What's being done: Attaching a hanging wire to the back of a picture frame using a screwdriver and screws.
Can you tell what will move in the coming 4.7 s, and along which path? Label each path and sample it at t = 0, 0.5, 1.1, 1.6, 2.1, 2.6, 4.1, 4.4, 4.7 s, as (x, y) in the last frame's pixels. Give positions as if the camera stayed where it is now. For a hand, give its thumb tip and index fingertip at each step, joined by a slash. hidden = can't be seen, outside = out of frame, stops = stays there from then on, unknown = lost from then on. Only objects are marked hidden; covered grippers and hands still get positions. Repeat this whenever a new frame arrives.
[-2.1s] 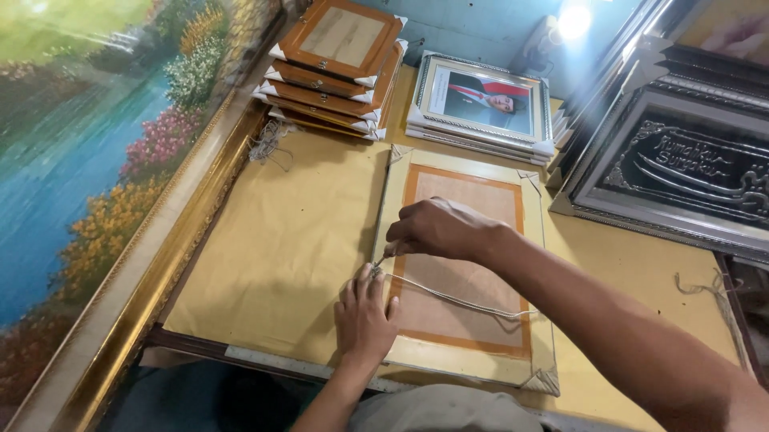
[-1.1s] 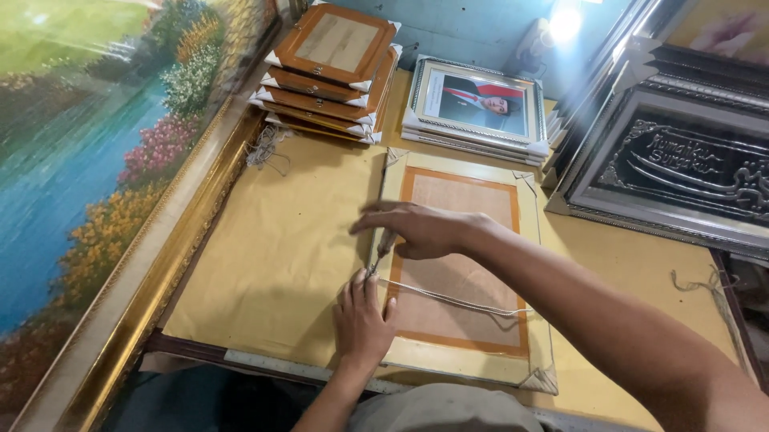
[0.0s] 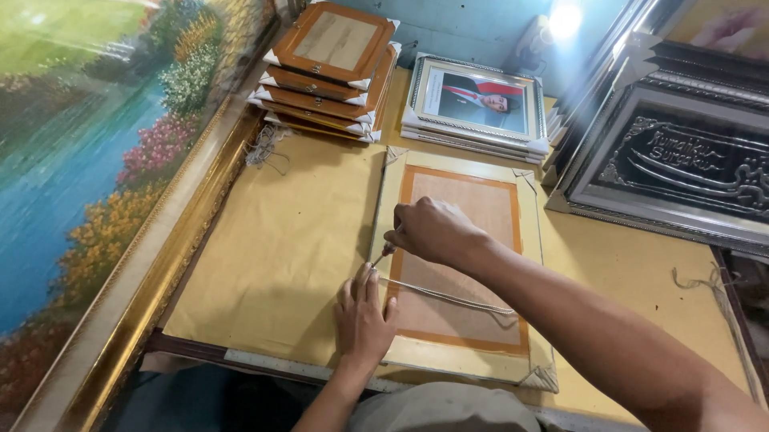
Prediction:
left hand: (392, 301)/(377, 272) (392, 301)/(376, 273) (378, 279)/(350, 265) (378, 275)/(368, 264) stops
right hand: (387, 235)/(405, 234) (383, 255)/(395, 246) (405, 233)/(413, 226) (403, 253)/(399, 261) (377, 235)/(380, 226) (382, 259)/(354, 202) (381, 221)/(406, 214) (396, 239)/(387, 243) (385, 249)/(393, 219)

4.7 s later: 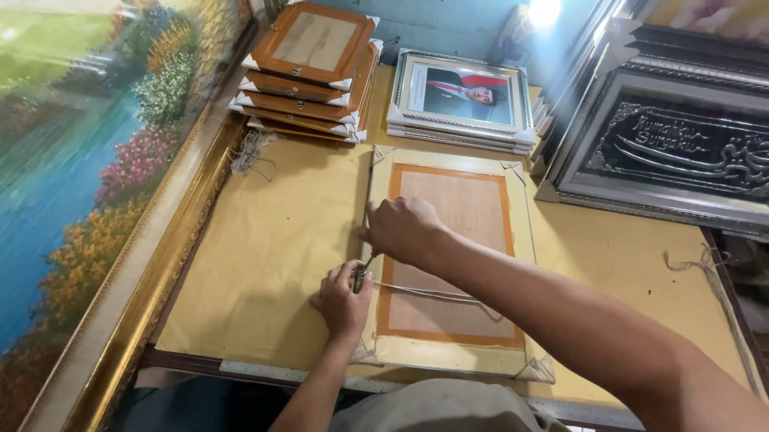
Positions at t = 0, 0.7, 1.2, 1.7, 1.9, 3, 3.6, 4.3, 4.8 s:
screwdriver with red collar: (376, 250) (378, 244) (412, 260) (428, 265) (435, 272) stops
pale hanging cord: (446, 295) (446, 295) (446, 295) (427, 291) (410, 289) (536, 298) (600, 299) (627, 304) (513, 289)
small metal ring hanger: (363, 274) (361, 272) (361, 273) (358, 274) (360, 271) hidden hidden hidden (415, 280)
left hand: (368, 277)/(360, 265) (367, 276)/(359, 265) (370, 277)/(362, 267) (363, 277)/(357, 268) (369, 273)/(364, 265) (494, 286)/(497, 288) (604, 322)/(604, 322) (569, 305)/(566, 304) (406, 278)/(402, 277)
right hand: (373, 251)/(380, 220) (377, 249)/(356, 221) (433, 263)/(429, 258) (440, 282)/(440, 266) (433, 280)/(442, 270) (533, 301)/(536, 305) (698, 367)/(692, 368) (647, 314)/(632, 309) (533, 301)/(525, 286)

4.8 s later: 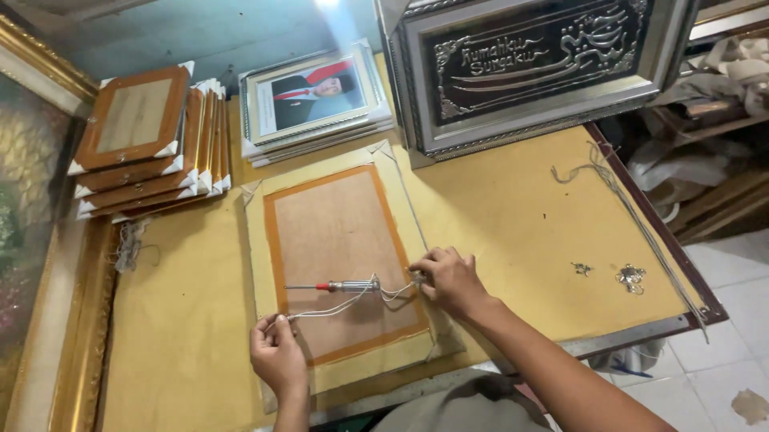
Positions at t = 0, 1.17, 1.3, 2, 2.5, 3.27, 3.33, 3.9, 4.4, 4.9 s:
pale hanging cord: (351, 301) (373, 276) (304, 310) (307, 313) (314, 312) (313, 317) (313, 317) (356, 269) (370, 286) (370, 286)
small metal ring hanger: (275, 323) (200, 340) stops
small metal ring hanger: (418, 276) (391, 281) (391, 284) (398, 277) (391, 284) (383, 269) (383, 269) (382, 274) stops
left hand: (280, 319)/(278, 318) (376, 282)/(376, 285) (374, 280)/(375, 285) (385, 291)/(387, 282) (382, 287)/(384, 284) (381, 276)/(388, 276) (382, 276)/(389, 276) (370, 278)/(371, 277) (380, 287)/(375, 284) (377, 289)/(377, 279)
right hand: (420, 283)/(411, 270) (395, 294)/(395, 284) (395, 294)/(393, 280) (403, 279)/(412, 266) (398, 286)/(407, 272) (383, 280)/(388, 265) (385, 278)/(389, 265) (385, 278)/(387, 268) (384, 283)/(387, 273) (383, 282)/(387, 275)

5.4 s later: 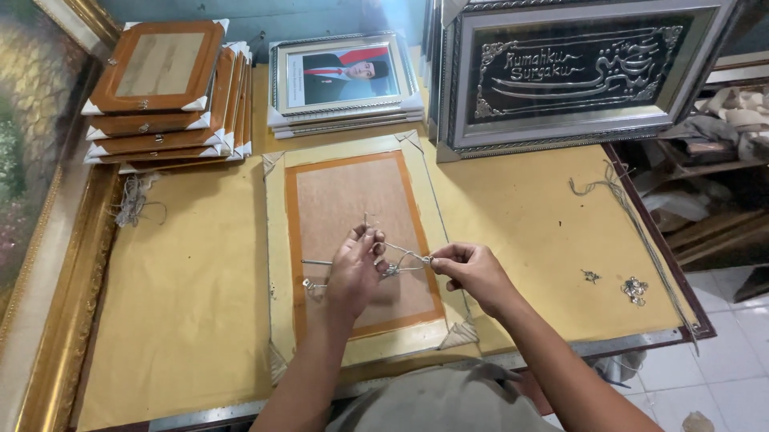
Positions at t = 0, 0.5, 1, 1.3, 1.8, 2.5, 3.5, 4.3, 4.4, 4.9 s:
pale hanging cord: (399, 252) (397, 253) (377, 262) (410, 259) (460, 251) (461, 260) (450, 256) (450, 253) (402, 252) (425, 241)
small metal ring hanger: (309, 284) (309, 284) (309, 284) (309, 284) (309, 284) hidden (384, 280) (378, 278) (353, 269) (284, 264)
small metal ring hanger: (429, 259) (457, 253) (489, 259) (556, 272) (646, 289) hidden hidden hidden hidden hidden
left hand: (373, 231)/(371, 229) (360, 235)/(342, 238) (383, 260)/(383, 252) (429, 261)/(426, 248) (484, 252)/(479, 245) (439, 252)/(427, 239) (382, 286)/(385, 279) (386, 277)/(391, 271) (350, 270)/(355, 266) (289, 267)/(282, 258)
right hand: (432, 266)/(431, 259) (460, 256)/(460, 248) (488, 265)/(489, 256) (559, 275)/(556, 263) (663, 298)/(652, 285) (576, 242)/(565, 233) (395, 283)/(393, 275) (409, 269)/(415, 260) (440, 246)/(445, 241) (465, 226)/(464, 224)

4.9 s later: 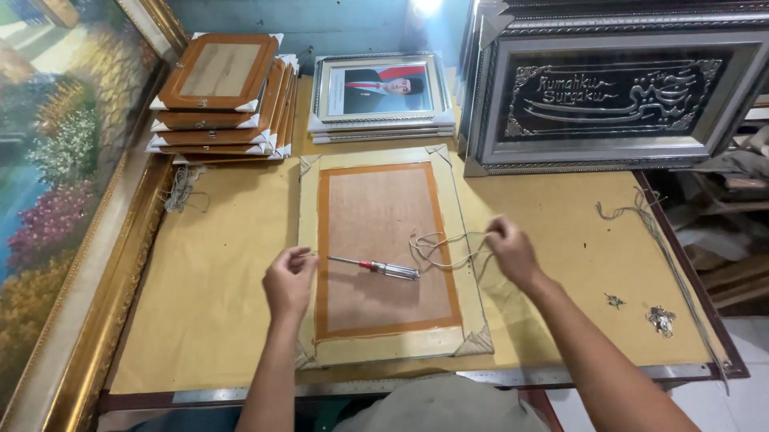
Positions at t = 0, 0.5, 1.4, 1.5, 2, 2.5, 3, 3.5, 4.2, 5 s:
pale hanging cord: (447, 248) (442, 259) (442, 259) (442, 259) (442, 259) (435, 254) (382, 266) (575, 286) (754, 273) outside
small metal ring hanger: (312, 253) (418, 281) (679, 319) (667, 318) hidden hidden hidden hidden hidden hidden
left hand: (316, 259)/(310, 250) (422, 286)/(418, 276) (573, 298)/(568, 299) (578, 295)/(576, 296) (456, 269)/(459, 269) (326, 312)/(329, 310) (379, 271)/(392, 251) (476, 230)/(470, 246) (646, 167)/(656, 171) (600, 180)/(591, 187)
right hand: (488, 237)/(487, 234) (423, 287)/(420, 274) (689, 322)/(680, 316) (691, 323)/(684, 316) (571, 270)/(563, 265) (396, 300)/(395, 291) (391, 260)/(388, 260) (691, 337)/(681, 339) (739, 368)/(754, 367) (721, 333)/(730, 329)

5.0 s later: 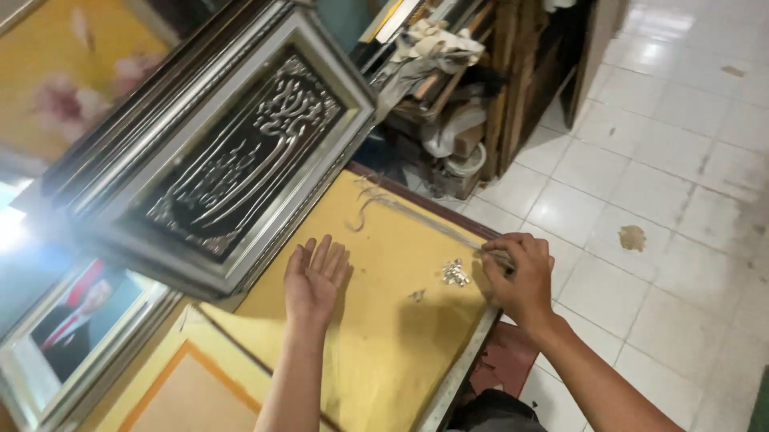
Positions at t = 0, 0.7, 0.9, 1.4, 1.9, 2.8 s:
screwdriver with red collar: hidden outside outside (333, 341) (303, 399) (303, 399)
cream picture frame with orange-taped backing: (198, 396) (198, 396) (198, 396) (198, 396) outside outside
pale hanging cord: (427, 222) outside stops
left hand: (298, 249)/(312, 242) outside outside outside outside outside
right hand: (486, 261)/(487, 252) outside outside (355, 350)/(342, 334) outside/(276, 415) (169, 419)/(232, 392)

